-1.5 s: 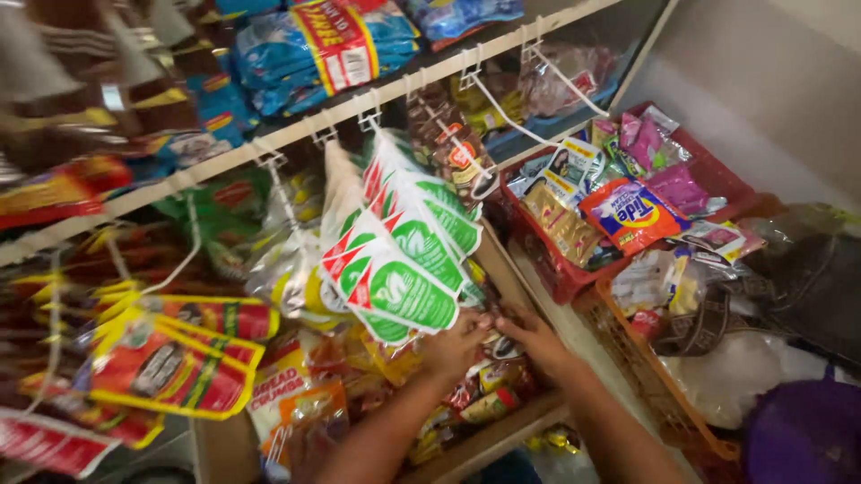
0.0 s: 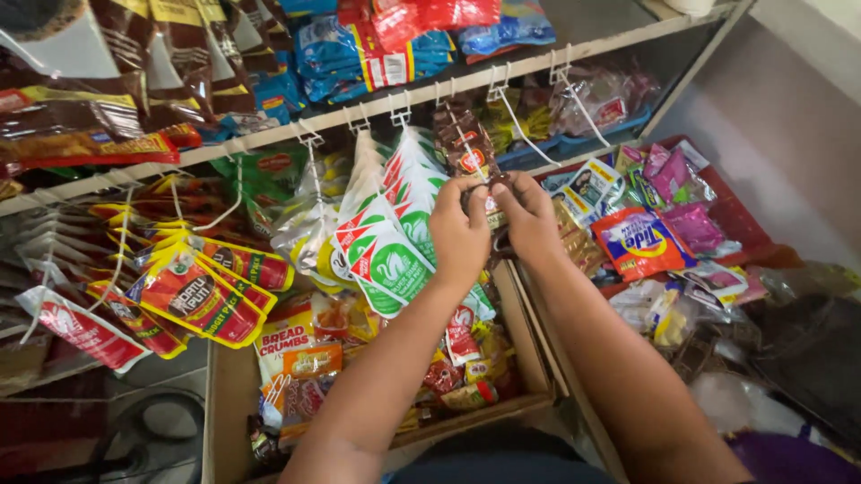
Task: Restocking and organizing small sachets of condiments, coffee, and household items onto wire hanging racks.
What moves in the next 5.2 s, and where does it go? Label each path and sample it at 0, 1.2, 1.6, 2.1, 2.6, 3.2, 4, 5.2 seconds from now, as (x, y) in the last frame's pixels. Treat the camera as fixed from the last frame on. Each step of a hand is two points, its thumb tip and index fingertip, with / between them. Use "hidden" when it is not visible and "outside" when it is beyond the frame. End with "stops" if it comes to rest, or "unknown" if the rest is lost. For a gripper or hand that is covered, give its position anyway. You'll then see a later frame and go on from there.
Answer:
brown Great Taste coffee sachet: (492, 208) (479, 171) (488, 177) (469, 182) stops
left hand: (481, 189)/(474, 185) (474, 176)/(466, 152) (487, 196)/(467, 151) (504, 274)/(515, 260) (449, 383)/(456, 379) (367, 415)/(370, 395) (424, 343)/(419, 341) (444, 391)/(451, 385)
right hand: (497, 191)/(493, 190) (489, 159)/(490, 150) (495, 174)/(506, 149) (538, 238)/(538, 234) (470, 379)/(466, 374) (418, 422)/(422, 416) (431, 393)/(431, 377) (452, 344)/(449, 337)

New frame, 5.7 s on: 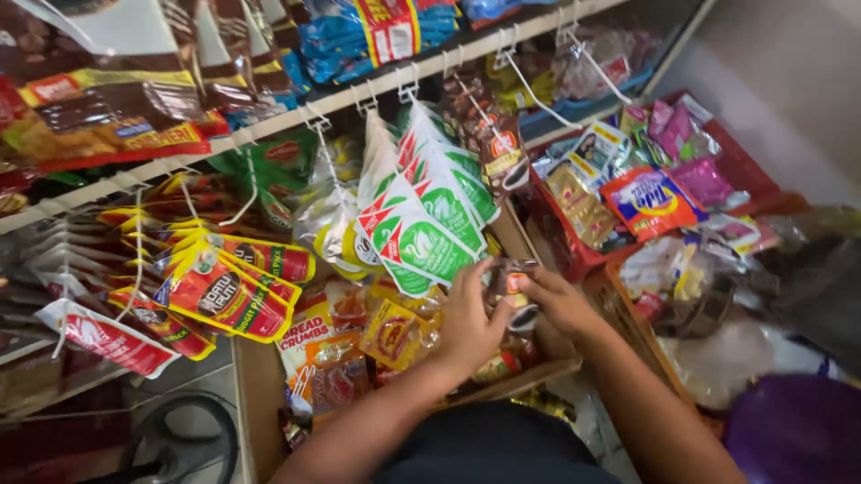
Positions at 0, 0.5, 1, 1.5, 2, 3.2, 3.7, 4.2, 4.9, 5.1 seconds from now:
brown Great Taste coffee sachet: (514, 292) (514, 193) (507, 169) (508, 170) (502, 161) (504, 149) (512, 157) stops
left hand: (508, 294)/(486, 257) (504, 179)/(492, 171) (493, 150)/(485, 144) (491, 148)/(484, 145) (481, 146)/(478, 144) (501, 165)/(475, 126) (515, 232)/(501, 187) (461, 342)/(466, 324) (386, 419)/(391, 412) (381, 411)/(383, 404)
right hand: (522, 279)/(509, 274) (521, 184)/(513, 175) (505, 153)/(499, 145) (506, 152)/(503, 148) (502, 147)/(500, 141) (507, 143)/(516, 116) (520, 193)/(535, 169) (478, 319)/(478, 317) (415, 410)/(411, 403) (419, 417)/(413, 407)

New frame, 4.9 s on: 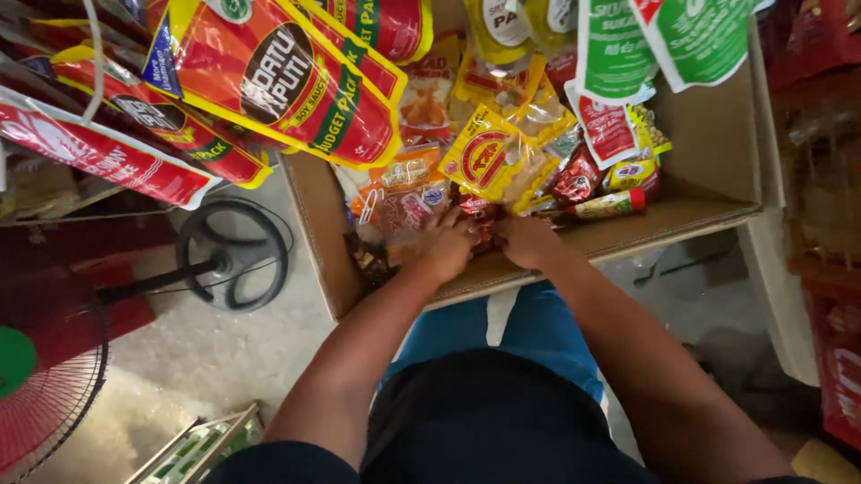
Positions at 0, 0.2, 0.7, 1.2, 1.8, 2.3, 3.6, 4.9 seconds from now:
red Nescafe sachet with yellow top: (478, 219) (478, 219) (475, 221) (478, 223) (516, 192) (795, 95) outside outside
left hand: (467, 245)/(471, 238) (461, 235)/(460, 228) (475, 200)/(443, 177) (467, 214)/(457, 202) (511, 183)/(504, 164) outside outside outside
right hand: (501, 239)/(493, 231) (502, 247)/(493, 236) (497, 238)/(494, 236) (501, 224)/(498, 216) (522, 185)/(524, 184) (822, 83)/(814, 57) outside outside

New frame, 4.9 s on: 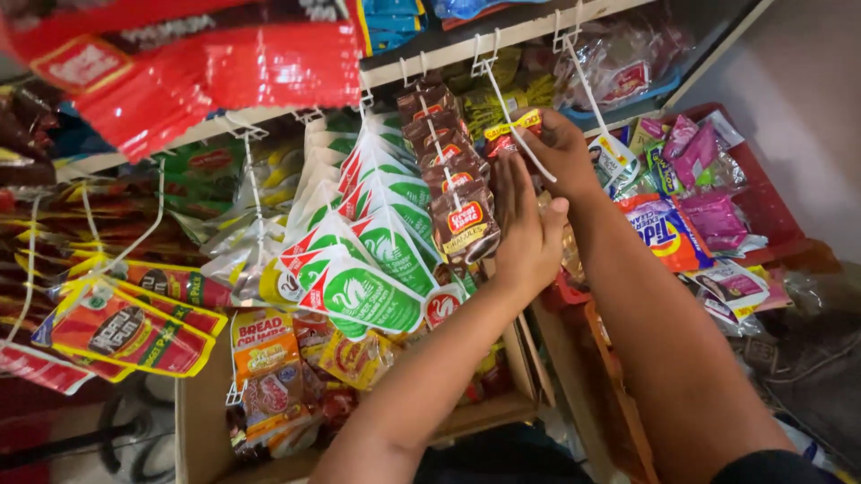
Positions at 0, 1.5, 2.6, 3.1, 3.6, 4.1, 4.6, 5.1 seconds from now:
red Nescafe sachet with yellow top: (514, 140) (510, 93) stops
red Nescafe sachet with yellow top: hidden hidden (355, 408) (365, 397) (344, 398) (369, 388) (470, 370) (617, 250)
left hand: (562, 202)/(514, 156) (552, 271)/(528, 229) (355, 405)/(354, 394) (352, 394)/(353, 369) (337, 397)/(327, 370) (358, 389)/(354, 366) (457, 364)/(453, 357) (612, 234)/(605, 218)
right hand: (518, 130)/(513, 120) (538, 212)/(532, 210) (383, 391)/(380, 392) (376, 390)/(376, 391) (370, 394)/(372, 386) (374, 371)/(379, 366) (487, 346)/(488, 334) (628, 227)/(625, 223)

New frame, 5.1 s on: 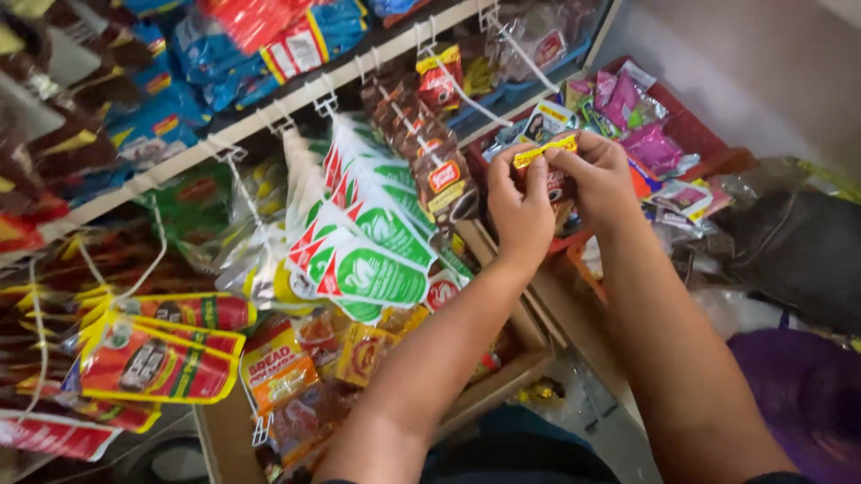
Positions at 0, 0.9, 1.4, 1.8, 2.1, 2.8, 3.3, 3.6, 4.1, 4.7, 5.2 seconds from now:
red Nescafe sachet with yellow top: (549, 172) (508, 127) (492, 122) (466, 101) (445, 103) (436, 95) hidden hidden hidden hidden hidden
left hand: (539, 158)/(530, 148) (490, 120)/(488, 118) (486, 118)/(464, 109) (495, 128)/(450, 105) (489, 128)/(450, 107) (486, 140)/(452, 124) (492, 244)/(476, 223) (460, 319)/(446, 298) (401, 390)/(395, 374) (373, 420)/(367, 400) (352, 453)/(355, 449)
right hand: (551, 151)/(549, 149) (505, 111)/(502, 107) (493, 107)/(491, 101) (465, 87)/(462, 82) (447, 85)/(447, 82) (460, 104)/(464, 84) (491, 223)/(487, 220) (456, 299)/(453, 299) (406, 373)/(404, 370) (394, 411)/(392, 406) (388, 414)/(386, 407)

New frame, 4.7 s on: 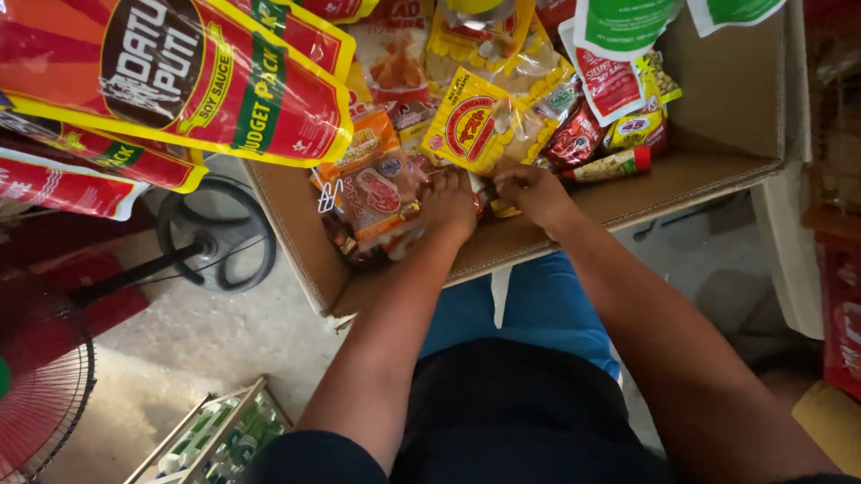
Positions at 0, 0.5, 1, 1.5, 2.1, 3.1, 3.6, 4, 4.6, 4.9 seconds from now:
red Nescafe sachet with yellow top: (458, 205) (458, 205) (479, 195) (535, 159) (860, 26) outside outside outside outside outside
left hand: (466, 194)/(460, 169) (438, 223)/(440, 221) (480, 189)/(472, 173) (527, 145)/(522, 134) outside unknown
right hand: (501, 188)/(497, 183) (496, 190)/(491, 181) (485, 209)/(481, 182) (547, 175)/(538, 165) outside outside outside outside outside outside

